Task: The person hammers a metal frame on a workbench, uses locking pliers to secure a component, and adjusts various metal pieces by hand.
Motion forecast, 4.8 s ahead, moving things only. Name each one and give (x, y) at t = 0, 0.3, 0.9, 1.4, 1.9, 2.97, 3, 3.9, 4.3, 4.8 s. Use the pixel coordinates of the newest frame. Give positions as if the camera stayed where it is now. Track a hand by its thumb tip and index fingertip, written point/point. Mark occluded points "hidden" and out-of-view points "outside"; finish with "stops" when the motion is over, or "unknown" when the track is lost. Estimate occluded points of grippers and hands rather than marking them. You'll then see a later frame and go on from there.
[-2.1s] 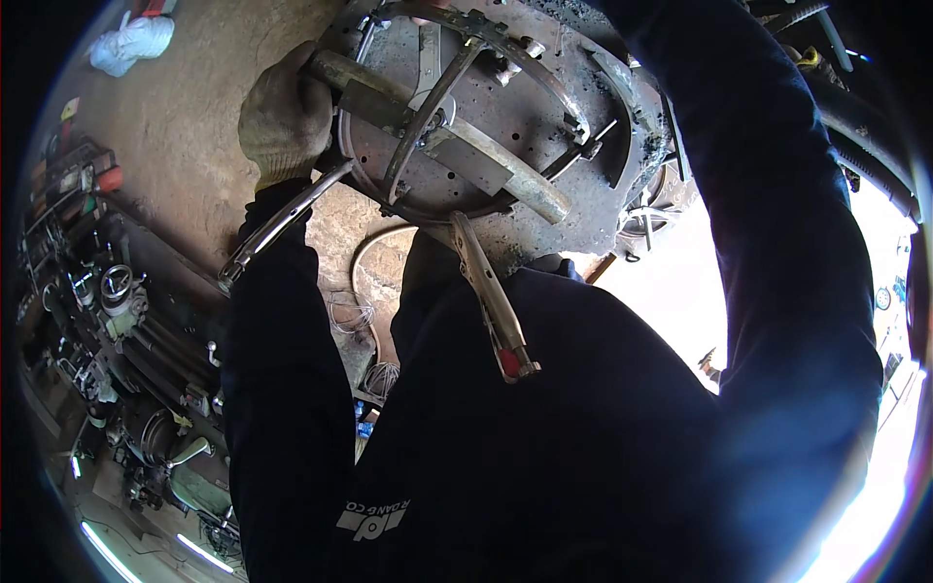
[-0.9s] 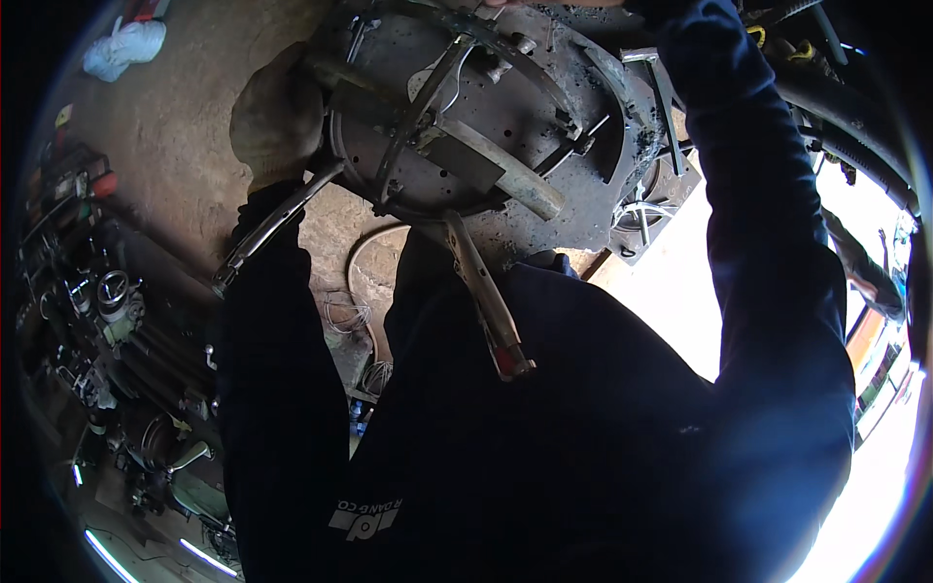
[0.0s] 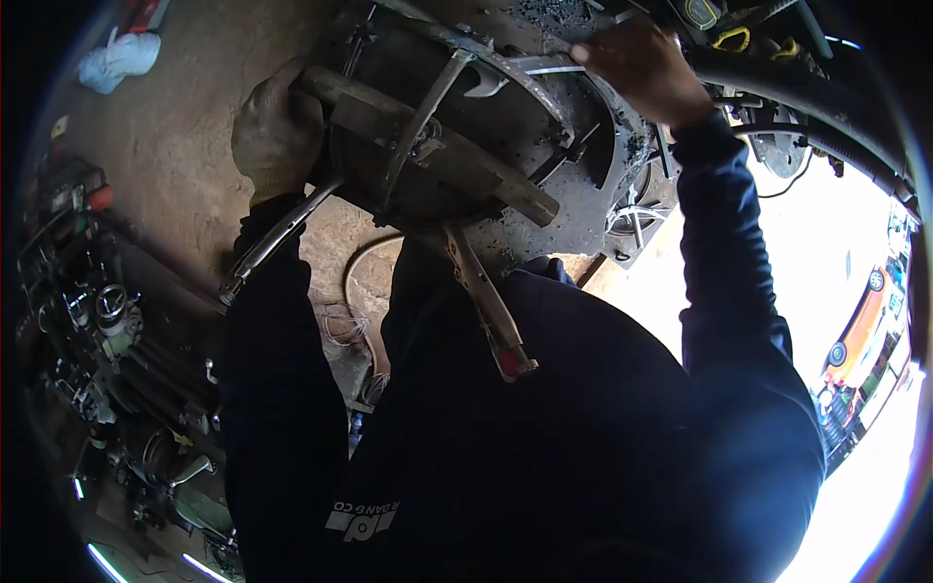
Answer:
steel open-end wrench: (536, 66) (477, 59) (434, 60) (446, 55) (522, 89) (499, 104) (503, 109) (476, 65) (446, 57) (469, 73)
right hand: (570, 59)/(583, 57) (511, 28)/(553, 16) (438, 20)/(474, 0) (451, 15)/outside (551, 68)/(559, 72) (506, 70)/(516, 69) (521, 85)/(527, 80) (506, 30)/(520, 26) (449, 15)/(480, 4) (490, 42)/(497, 35)

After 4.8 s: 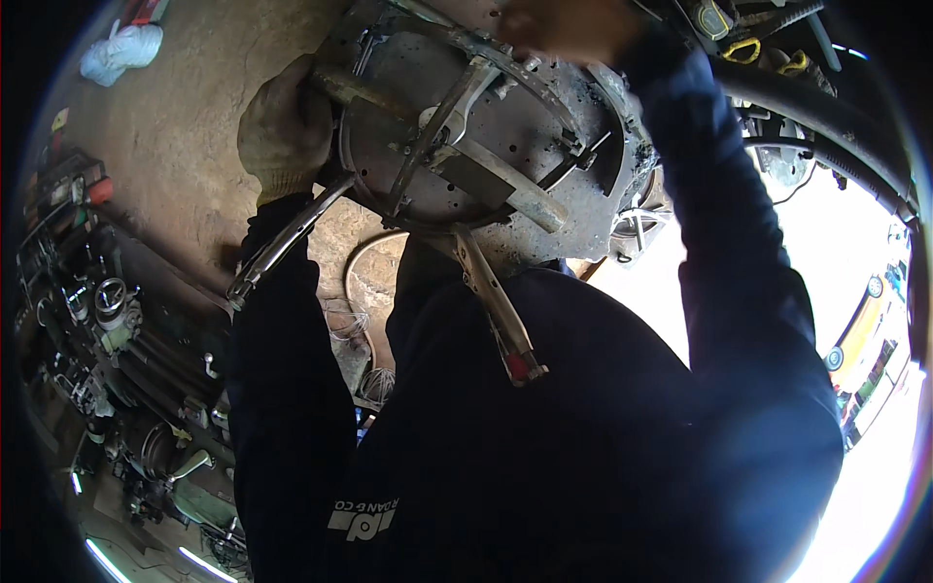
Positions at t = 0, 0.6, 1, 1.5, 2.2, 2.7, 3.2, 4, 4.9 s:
steel open-end wrench: (481, 74) (517, 71) (462, 60) (508, 89) (494, 64) (486, 67) (538, 67) (468, 61) (509, 73)
right hand: (503, 44)/(510, 37) (554, 43)/(561, 40) (475, 9)/(501, 9) (521, 69)/(532, 55) (529, 25)/(539, 20) (500, 40)/(510, 28) (574, 48)/(580, 51) (489, 22)/(492, 6) (551, 38)/(553, 35)

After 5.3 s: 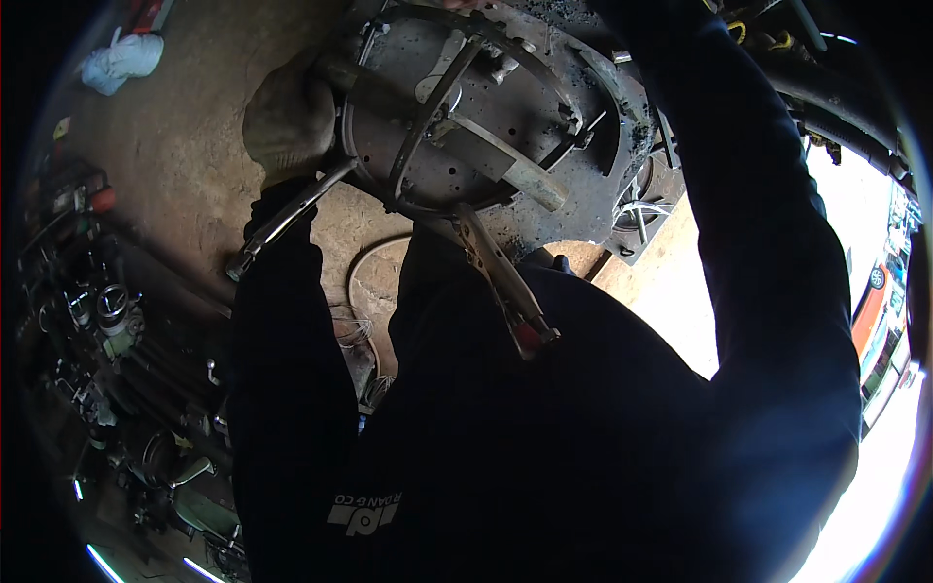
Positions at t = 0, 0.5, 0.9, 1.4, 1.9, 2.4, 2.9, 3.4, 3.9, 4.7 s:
steel open-end wrench: (455, 47) (513, 82) (537, 54) (488, 51) (487, 46) (482, 44) (456, 47) (521, 92) (520, 65) (459, 56)
right hand: outside (535, 53)/(537, 50) (571, 34)/(572, 27) (506, 6)/outside (488, 2)/outside outside outside (569, 79)/(561, 69) (555, 35)/(567, 38) (471, 23)/outside

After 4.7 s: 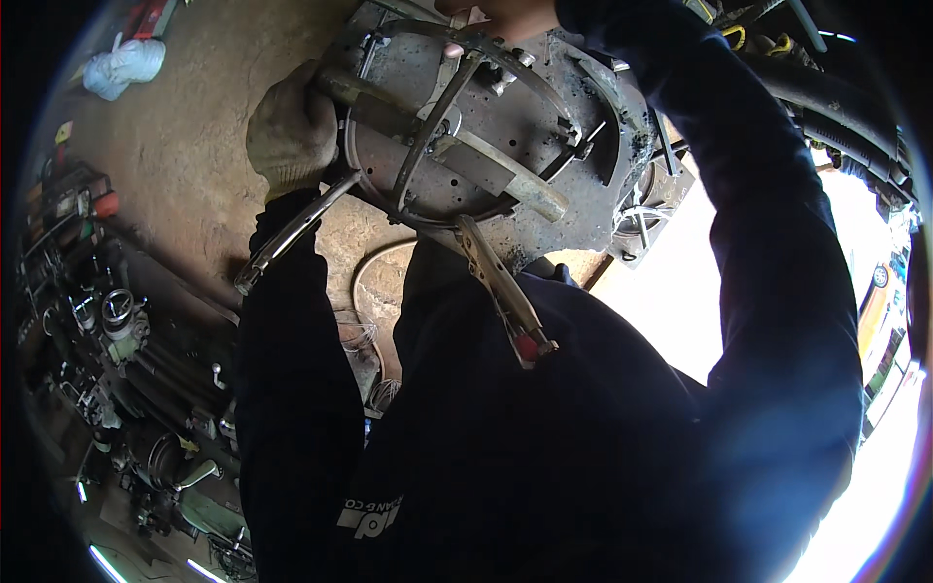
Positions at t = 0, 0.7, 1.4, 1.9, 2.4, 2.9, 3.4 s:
steel open-end wrench: (449, 70) (513, 98) (473, 64) (440, 75) (502, 88) (516, 102) (479, 74)
right hand: (459, 36)/(461, 8) (543, 79)/(554, 73) (489, 15)/(511, 4) (453, 34)/(448, 9) (530, 62)/(538, 52) (559, 85)/(573, 88) (512, 32)/(533, 27)

